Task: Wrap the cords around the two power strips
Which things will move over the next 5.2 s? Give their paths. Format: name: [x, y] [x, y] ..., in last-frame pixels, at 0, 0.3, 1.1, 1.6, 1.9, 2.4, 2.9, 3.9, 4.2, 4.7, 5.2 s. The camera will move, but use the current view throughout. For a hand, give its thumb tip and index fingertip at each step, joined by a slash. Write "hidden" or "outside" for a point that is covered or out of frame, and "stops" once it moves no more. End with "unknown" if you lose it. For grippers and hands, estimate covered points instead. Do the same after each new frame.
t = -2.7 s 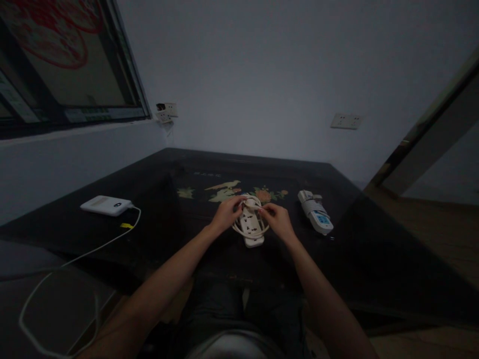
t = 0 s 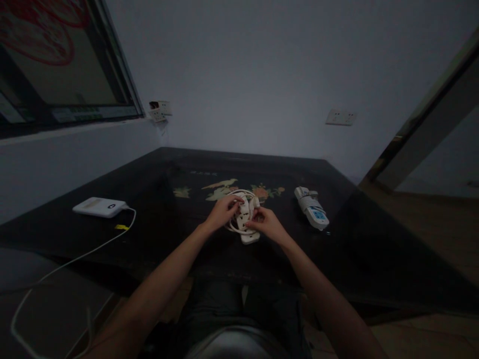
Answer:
left hand: [238, 203]/[244, 203] [237, 201]/[241, 199] [252, 224]/[257, 216] [241, 213]/[244, 210] [230, 230]/[234, 229] [239, 226]/[244, 216] [240, 221]/[238, 219] [217, 220]/[216, 221] [210, 219]/[212, 219] [202, 209]/[195, 216] [204, 207]/[202, 214]
right hand: [245, 224]/[252, 220] [246, 221]/[251, 220] [256, 212]/[257, 207] [253, 218]/[251, 212] [252, 217]/[251, 212] [250, 215]/[249, 210] [243, 224]/[239, 213] [253, 213]/[249, 211] [250, 216]/[247, 213] [269, 200]/[266, 203] [247, 227]/[260, 207]

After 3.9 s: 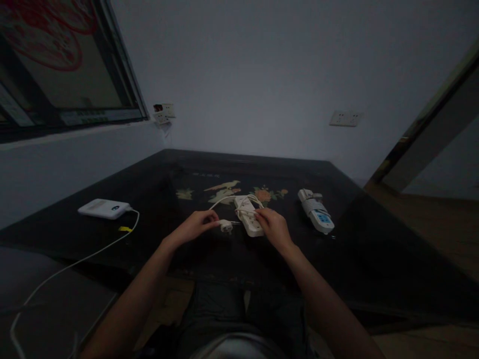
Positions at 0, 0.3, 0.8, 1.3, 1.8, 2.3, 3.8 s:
white power strip with cream cord: [249, 216] [247, 217] [249, 217] [249, 215] [253, 217] [256, 239] [257, 239]
left hand: [220, 223]/[219, 224] [213, 222]/[214, 222] [205, 212]/[197, 218] [207, 209]/[204, 216] [215, 189]/[215, 191] [236, 185]/[238, 183] [255, 185]/[255, 188]
right hand: [257, 216]/[252, 214] [253, 219]/[251, 216] [273, 203]/[269, 205] [250, 230]/[263, 210] [253, 235]/[261, 218] [263, 266]/[268, 240] [288, 223]/[281, 219]

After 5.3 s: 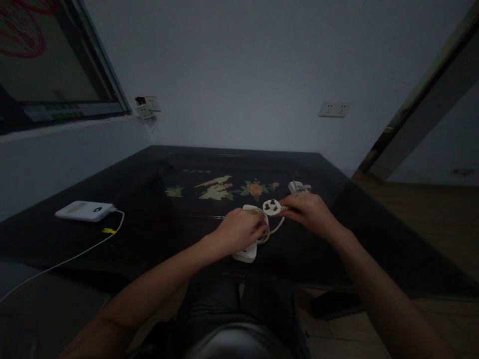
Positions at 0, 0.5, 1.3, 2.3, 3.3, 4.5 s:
white power strip with cream cord: [248, 235] [249, 232] [246, 231] [242, 232] [239, 228] [242, 227]
left hand: [265, 226]/[262, 226] [272, 239]/[263, 230] [268, 238]/[262, 231] [255, 235]/[252, 232] [257, 236]/[256, 235] [241, 217]/[246, 213]
right hand: [277, 211]/[277, 208] [281, 222]/[277, 219] [286, 236]/[284, 231] [275, 233]/[271, 226] [268, 232]/[268, 237] [265, 221]/[262, 217]

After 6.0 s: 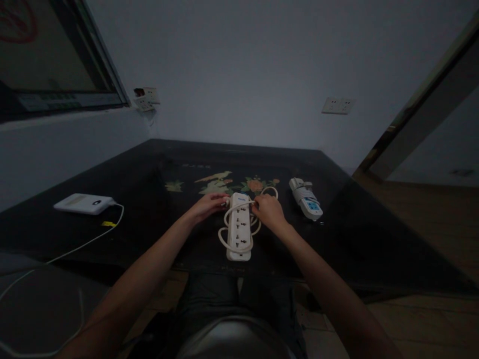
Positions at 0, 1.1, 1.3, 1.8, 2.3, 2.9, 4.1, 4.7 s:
white power strip with cream cord: [239, 226] [239, 224] [238, 222] [238, 222] [239, 223] [242, 217] [253, 223] [253, 223]
left hand: [228, 201]/[229, 197] [175, 201]/[177, 196] [174, 204]/[176, 200] [207, 220]/[211, 216] [220, 224]/[221, 226] [195, 220]/[196, 220] [191, 212]/[194, 202] [231, 201]/[231, 204]
right hand: [254, 205]/[255, 207] [256, 205]/[255, 206] [256, 204]/[257, 206] [255, 203]/[256, 206] [256, 203]/[256, 205] [261, 202]/[261, 202] [270, 203]/[271, 207] [266, 203]/[268, 207]

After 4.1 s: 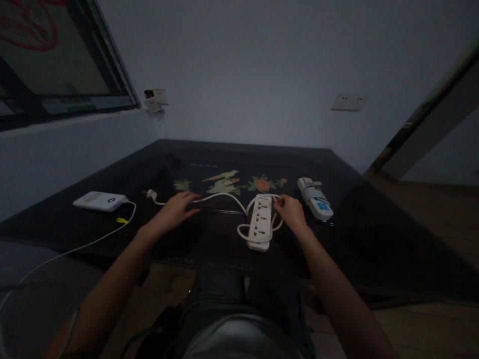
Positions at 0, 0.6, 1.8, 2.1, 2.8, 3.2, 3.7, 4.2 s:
left hand: [199, 210]/[202, 200] [239, 200]/[238, 204] [257, 163]/[256, 162] [286, 154]/[280, 156] [314, 155]/[307, 156] [281, 193]/[285, 194] [248, 183]/[247, 183] [246, 182]/[246, 183]
right hand: [277, 203]/[278, 206] [274, 202]/[276, 207] [290, 191]/[285, 189] [300, 182]/[295, 178] [306, 161]/[303, 154] [299, 154]/[297, 161] [295, 157]/[295, 166] [279, 164]/[274, 165]

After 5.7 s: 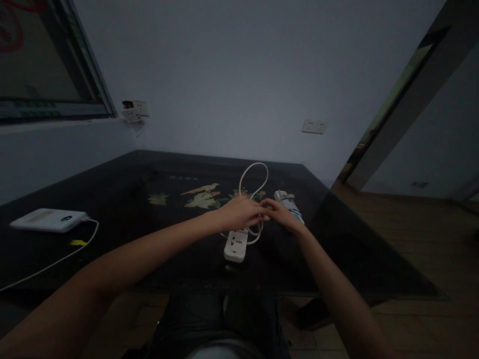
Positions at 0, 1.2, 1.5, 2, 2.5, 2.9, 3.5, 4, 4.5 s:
left hand: [259, 219]/[262, 218] [247, 229]/[247, 231] [245, 229]/[246, 231] [250, 234]/[251, 237] [256, 226]/[253, 222] [259, 234]/[253, 223] [252, 230]/[254, 223] [254, 222]/[254, 218] [213, 185]/[217, 187]
right hand: [260, 210]/[259, 209] [262, 223]/[259, 220] [263, 223]/[259, 221] [260, 225]/[258, 223] [255, 225]/[254, 223] [255, 219]/[254, 224] [256, 221]/[256, 224] [257, 222]/[256, 225] [259, 224]/[256, 222]

